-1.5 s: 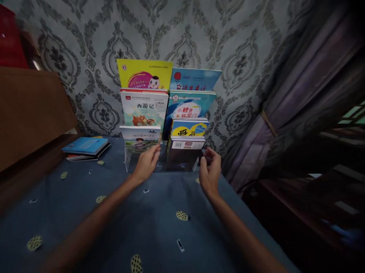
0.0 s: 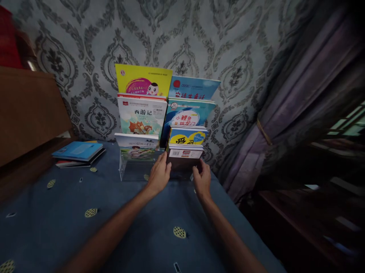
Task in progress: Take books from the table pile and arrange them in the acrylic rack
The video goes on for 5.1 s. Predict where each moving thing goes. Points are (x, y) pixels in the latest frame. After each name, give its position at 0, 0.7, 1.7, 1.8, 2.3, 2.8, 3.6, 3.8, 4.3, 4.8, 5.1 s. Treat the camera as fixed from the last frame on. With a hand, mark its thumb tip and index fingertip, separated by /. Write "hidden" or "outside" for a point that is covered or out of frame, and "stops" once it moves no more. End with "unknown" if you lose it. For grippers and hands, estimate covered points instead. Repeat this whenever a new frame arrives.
left hand: (169, 163)/(168, 151) (175, 146)/(170, 137) (173, 154)/(165, 142) (173, 157)/(166, 145) (175, 159)/(169, 145) (175, 160)/(167, 145) (176, 160)/(170, 145) (175, 159)/(170, 144) (174, 158)/(169, 145) (173, 157)/(166, 145) (173, 156)/(170, 144)
right hand: (194, 166)/(196, 157) (200, 139)/(195, 136) (201, 147)/(202, 140) (202, 151)/(202, 143) (200, 154)/(199, 146) (197, 157)/(199, 148) (197, 157)/(197, 149) (202, 150)/(200, 145) (203, 145)/(198, 144) stops

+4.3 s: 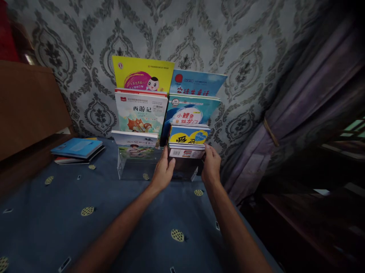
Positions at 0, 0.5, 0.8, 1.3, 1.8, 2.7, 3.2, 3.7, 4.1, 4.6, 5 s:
left hand: (174, 158)/(169, 144) (172, 157)/(166, 144) (173, 156)/(170, 143) (176, 158)/(168, 144) (177, 158)/(169, 141) (170, 165)/(169, 152) (118, 138)/(119, 140) (121, 130)/(121, 135) (122, 134)/(120, 132) (120, 144)/(120, 137) (99, 152)/(97, 145)
right hand: (205, 145)/(200, 143) (205, 143)/(198, 141) (205, 143)/(197, 142) (204, 143)/(198, 142) (208, 145)/(201, 142) (218, 144)/(214, 139) (152, 151)/(149, 143) (148, 145)/(148, 137) (146, 148)/(147, 138) (145, 154)/(146, 144) (144, 161)/(144, 151)

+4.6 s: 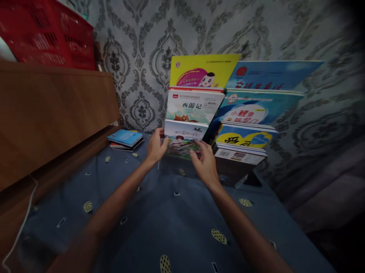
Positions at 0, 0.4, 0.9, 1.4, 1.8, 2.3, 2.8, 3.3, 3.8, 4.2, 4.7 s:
book with a light blue back and a girl on the front cover: (125, 137) (125, 137) (123, 140) (125, 146) (128, 165) (144, 194) (146, 196) (148, 195) (148, 195) (163, 218) (174, 228)
left hand: (166, 138)/(166, 132) (143, 144)/(141, 137) (133, 151)/(129, 145) (125, 159)/(126, 158) (125, 183)/(130, 179) (166, 230)/(168, 218) (135, 180)/(138, 174) (134, 181)/(138, 173) (136, 181)/(140, 174) (160, 188)/(167, 182) (213, 210)/(220, 206)
right hand: (190, 150)/(191, 141) (189, 157)/(189, 147) (172, 195)/(166, 186) (170, 201)/(164, 195) (170, 200)/(163, 195) (167, 204)/(159, 194) (155, 221)/(154, 200) (156, 223)/(151, 211) (153, 192)/(155, 179) (181, 238)/(180, 212) outside/(188, 249)

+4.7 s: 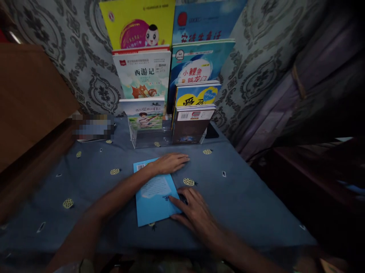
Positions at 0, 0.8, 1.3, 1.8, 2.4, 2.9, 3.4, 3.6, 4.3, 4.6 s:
book with a light blue back and a girl on the front cover: (155, 189) (151, 181) (152, 178) (152, 178) (152, 178) (152, 178) (153, 180) (154, 186) (155, 210) (152, 229)
left hand: (184, 165)/(189, 161) (96, 158)/(91, 155) (142, 167)/(146, 158) (146, 168)/(146, 157) (168, 221)/(178, 194) (167, 214)/(175, 191) (153, 216)/(155, 183) (153, 230)/(155, 192) (90, 194)/(90, 181) (123, 225)/(134, 200)
right hand: (172, 213)/(167, 199) (161, 206)/(162, 189) (148, 176)/(145, 165) (159, 167)/(158, 154) (160, 165)/(159, 154) (159, 170)/(157, 157) (161, 198)/(156, 174) (163, 218)/(158, 185) (171, 238)/(161, 223) outside/(166, 263)

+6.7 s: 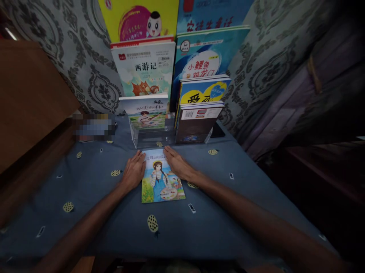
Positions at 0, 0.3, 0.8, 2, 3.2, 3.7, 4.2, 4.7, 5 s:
left hand: (144, 162)/(147, 155) (144, 159)/(147, 153) (162, 160)/(170, 154) (169, 190)/(185, 190) (145, 156)/(151, 150) (145, 156)/(150, 151) (164, 156)/(172, 151) (168, 168)/(177, 163) (177, 191)/(180, 181)
right hand: (166, 159)/(160, 151) (168, 155)/(161, 149) (171, 147)/(164, 144) (170, 155)/(162, 149) (156, 212)/(147, 193) (170, 198)/(166, 179) (168, 209)/(163, 189) (174, 201)/(166, 189) (185, 170)/(177, 167)

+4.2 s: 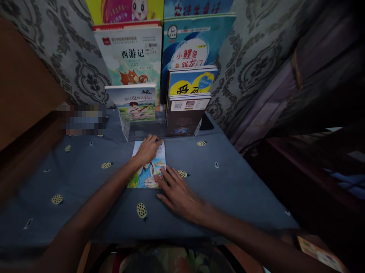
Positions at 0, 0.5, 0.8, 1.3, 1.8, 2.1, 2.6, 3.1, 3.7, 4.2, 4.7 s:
left hand: (155, 147)/(163, 142) (158, 159)/(168, 154) (166, 179)/(169, 171) (148, 180)/(155, 172) (157, 168)/(154, 168) (156, 166)/(153, 168) (151, 170)/(152, 164) (150, 180)/(148, 162) (155, 182)/(157, 173) (153, 181)/(157, 175) (152, 191)/(158, 181)
right hand: (158, 196)/(153, 178) (162, 188)/(155, 178) (174, 160)/(167, 157) (169, 153)/(163, 147) (174, 150)/(167, 146) (177, 148)/(170, 142) (167, 159)/(161, 156) (160, 151)/(155, 150) (160, 149)/(154, 144) (166, 172)/(155, 167) (165, 189)/(155, 186)

